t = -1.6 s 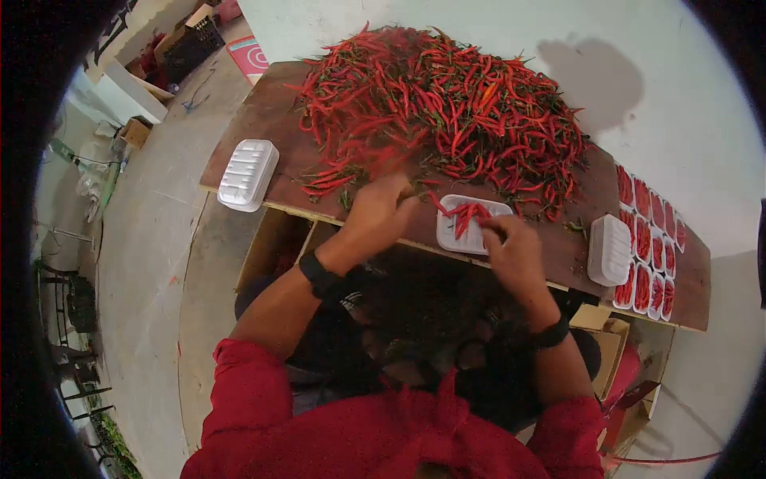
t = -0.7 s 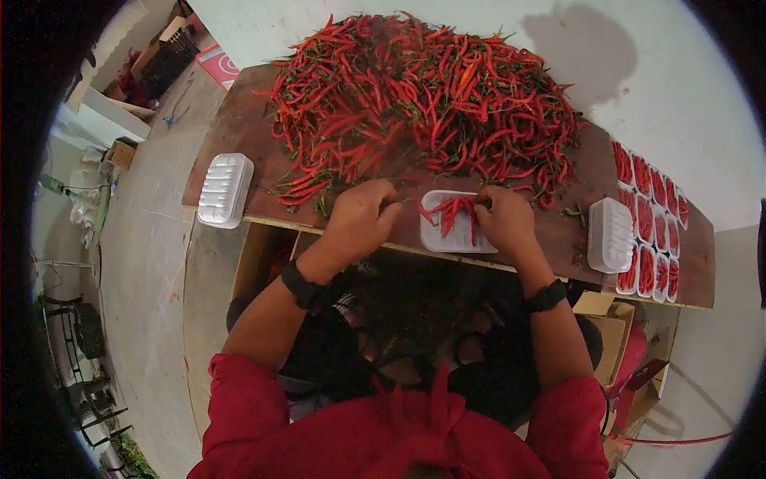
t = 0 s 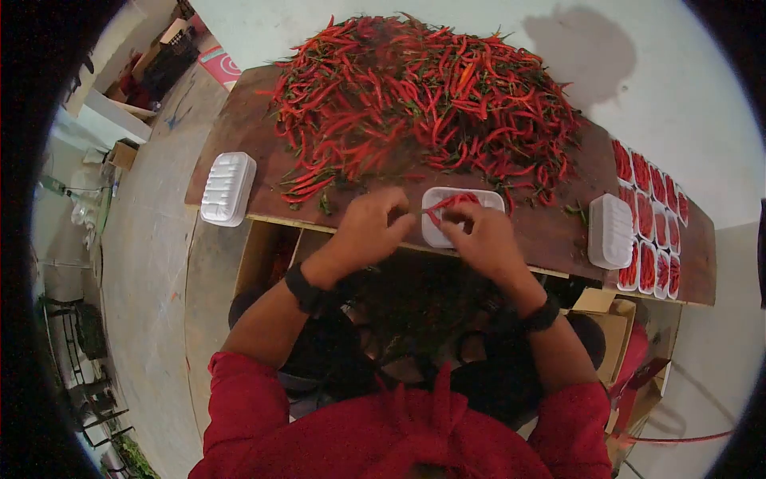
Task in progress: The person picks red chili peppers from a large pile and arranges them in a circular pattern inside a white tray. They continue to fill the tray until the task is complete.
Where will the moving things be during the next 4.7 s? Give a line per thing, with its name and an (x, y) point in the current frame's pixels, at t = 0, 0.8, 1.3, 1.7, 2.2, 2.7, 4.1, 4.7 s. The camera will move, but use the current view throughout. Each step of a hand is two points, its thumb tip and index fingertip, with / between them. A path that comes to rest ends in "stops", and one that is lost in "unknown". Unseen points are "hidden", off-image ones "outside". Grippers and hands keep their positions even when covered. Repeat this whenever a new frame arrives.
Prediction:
small red chili pepper: (424, 212) (440, 261) (445, 254) (448, 245) (453, 232) (449, 213) (447, 220) (447, 220)
left hand: (410, 219)/(401, 210) (428, 270)/(426, 262) (438, 264)/(440, 251) (448, 251)/(448, 247) (453, 237)/(447, 236) (444, 203)/(432, 201) (428, 172)/(425, 159) (432, 243)/(425, 239)
right hand: (447, 224)/(450, 214) (451, 273)/(452, 262) (456, 257)/(454, 257) (452, 256)/(447, 261) (454, 255)/(451, 254) (466, 249)/(464, 243) (470, 257)/(468, 251) (450, 250)/(448, 243)

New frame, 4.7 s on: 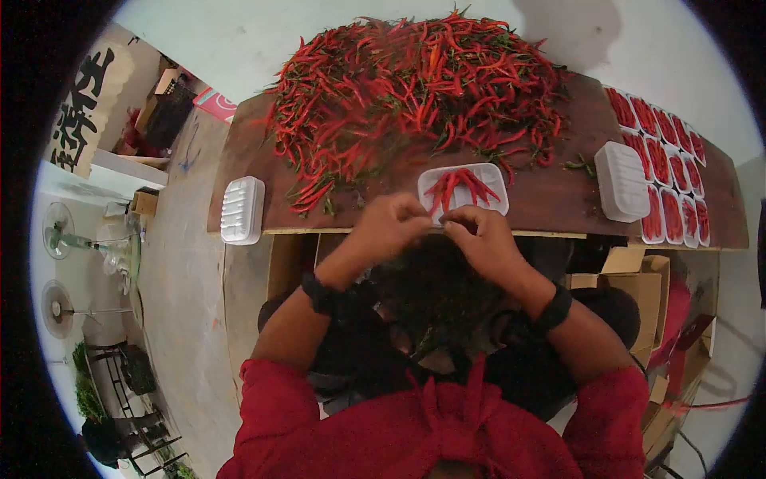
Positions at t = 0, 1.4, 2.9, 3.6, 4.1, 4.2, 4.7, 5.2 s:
slender red chili pepper: (436, 223) (449, 228) (455, 212) (463, 203) (456, 206) (456, 208) (442, 201) (445, 207)
left hand: (427, 222)/(422, 220) (417, 228)/(405, 219) (439, 216)/(438, 203) (442, 199)/(440, 182) (443, 209)/(443, 197) (446, 215)/(445, 203) (440, 205)/(438, 197) (435, 208)/(437, 202)
right hand: (448, 226)/(447, 221) (459, 238)/(462, 236) (474, 221)/(475, 211) (474, 221)/(483, 217) (478, 210)/(477, 202) (476, 209)/(473, 202) (481, 198)/(478, 180) (478, 210)/(479, 196)

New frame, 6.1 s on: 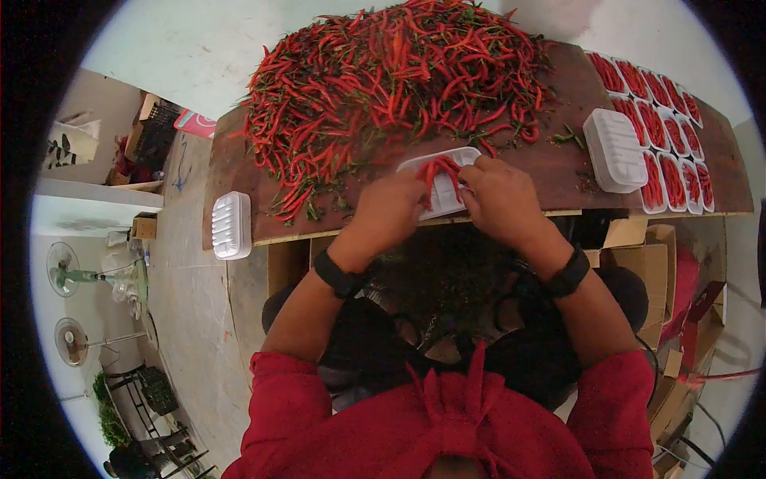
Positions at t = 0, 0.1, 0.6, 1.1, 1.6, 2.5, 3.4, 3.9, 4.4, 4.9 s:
slender red chili pepper: (426, 201) (426, 201) (427, 201) (435, 201) (443, 201) (436, 202) (423, 202) stops
left hand: (418, 204)/(418, 200) (417, 204)/(419, 200) (415, 203)/(419, 199) (418, 201)/(423, 194) (424, 205)/(435, 189) (426, 198)/(427, 193) (404, 195)/(412, 186) (293, 192)/(290, 183) (318, 186)/(316, 179) (339, 167)/(333, 154)
right hand: (467, 194)/(469, 181) (467, 193)/(469, 180) (461, 199)/(464, 188) (466, 199)/(466, 187) (457, 211)/(457, 198) (457, 204)/(461, 194) (459, 196)/(462, 186) (481, 205)/(468, 197) (455, 239)/(448, 229) (447, 249)/(446, 238)

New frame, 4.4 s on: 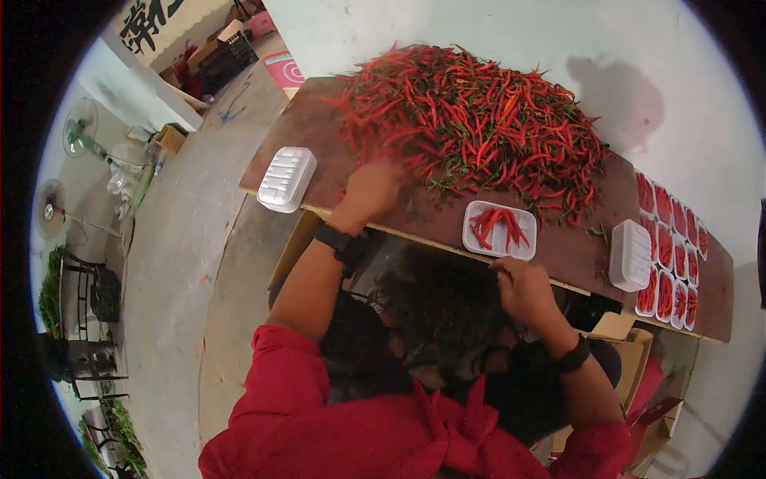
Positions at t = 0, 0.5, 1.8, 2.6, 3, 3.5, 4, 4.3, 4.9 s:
curved red chili pepper: hidden hidden (487, 275) (511, 252) (499, 250) stops
left hand: (397, 185)/(397, 178) (425, 179)/(425, 165) (472, 274)/(478, 264) (471, 249)/(470, 243) (469, 246)/(478, 238) (469, 248)/(484, 238) (473, 241)/(484, 236) (453, 222)/(455, 215) (404, 165)/(401, 160)
right hand: (501, 277)/(498, 267) (487, 284)/(488, 275) (506, 282)/(507, 277) (528, 259)/(531, 257) (520, 256)/(518, 252) (515, 255)/(516, 253) (548, 243)/(544, 236) (550, 248)/(549, 242) (507, 234)/(504, 233)

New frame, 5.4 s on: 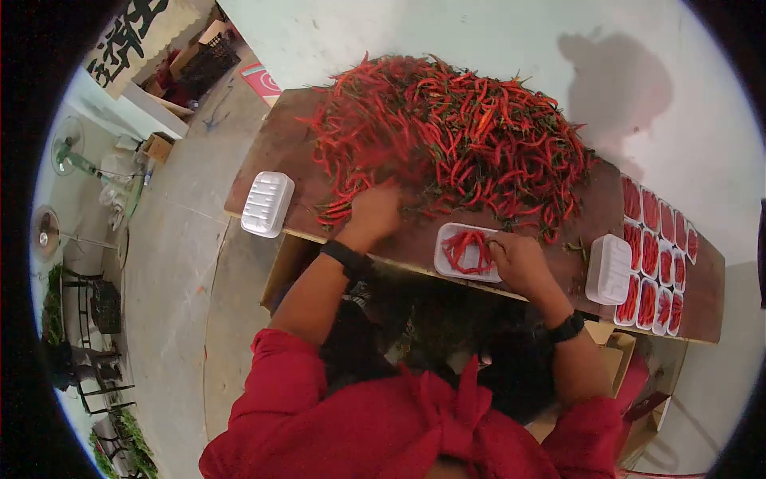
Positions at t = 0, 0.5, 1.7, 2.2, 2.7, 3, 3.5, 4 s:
red chili pepper: hidden (392, 187) (455, 272) (465, 277) (466, 268) (469, 271) (477, 267) (482, 268)
left hand: (396, 212)/(405, 201) (381, 190)/(380, 183) (442, 275)/(442, 267) (452, 285)/(452, 285) (456, 275)/(458, 265) (460, 273)/(462, 264) (467, 272)/(469, 265) (473, 254)/(470, 250)
right hand: (491, 248)/(490, 245) (499, 251)/(500, 249) (464, 280)/(464, 275) (472, 280)/(464, 278) (475, 275)/(469, 278) (477, 273)/(476, 279) (487, 268)/(484, 269) (494, 255)/(493, 250)

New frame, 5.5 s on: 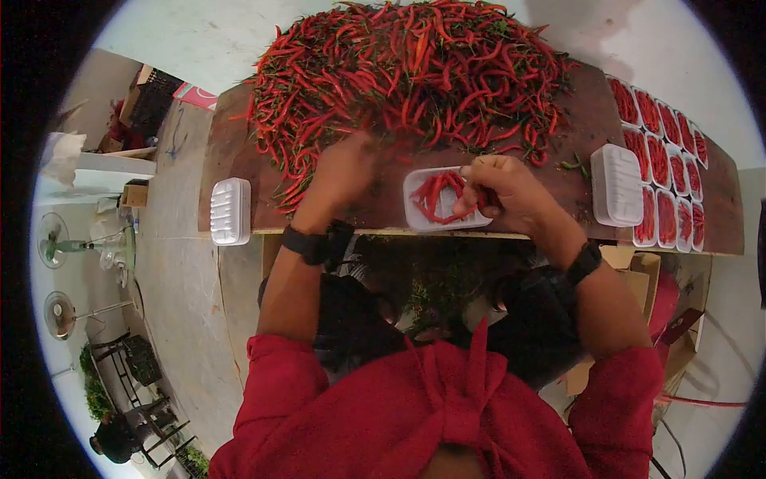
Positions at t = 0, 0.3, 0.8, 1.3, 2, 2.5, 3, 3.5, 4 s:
short red chili pepper: hidden hidden (426, 199) (434, 197) (450, 201) (452, 204) (457, 208) (456, 208) (451, 214)
left hand: (373, 158)/(369, 143) (395, 191)/(397, 165) (429, 225)/(434, 191) (418, 228)/(423, 211) (441, 211)/(440, 205) (444, 210)/(440, 201) (443, 211)/(435, 209) (446, 214)/(438, 208) (432, 192)/(430, 188)
right hand: (461, 174)/(469, 187) (444, 200)/(447, 196) (442, 206)/(443, 207) (448, 211)/(451, 206) (460, 198)/(461, 196) (478, 189)/(484, 185) stops

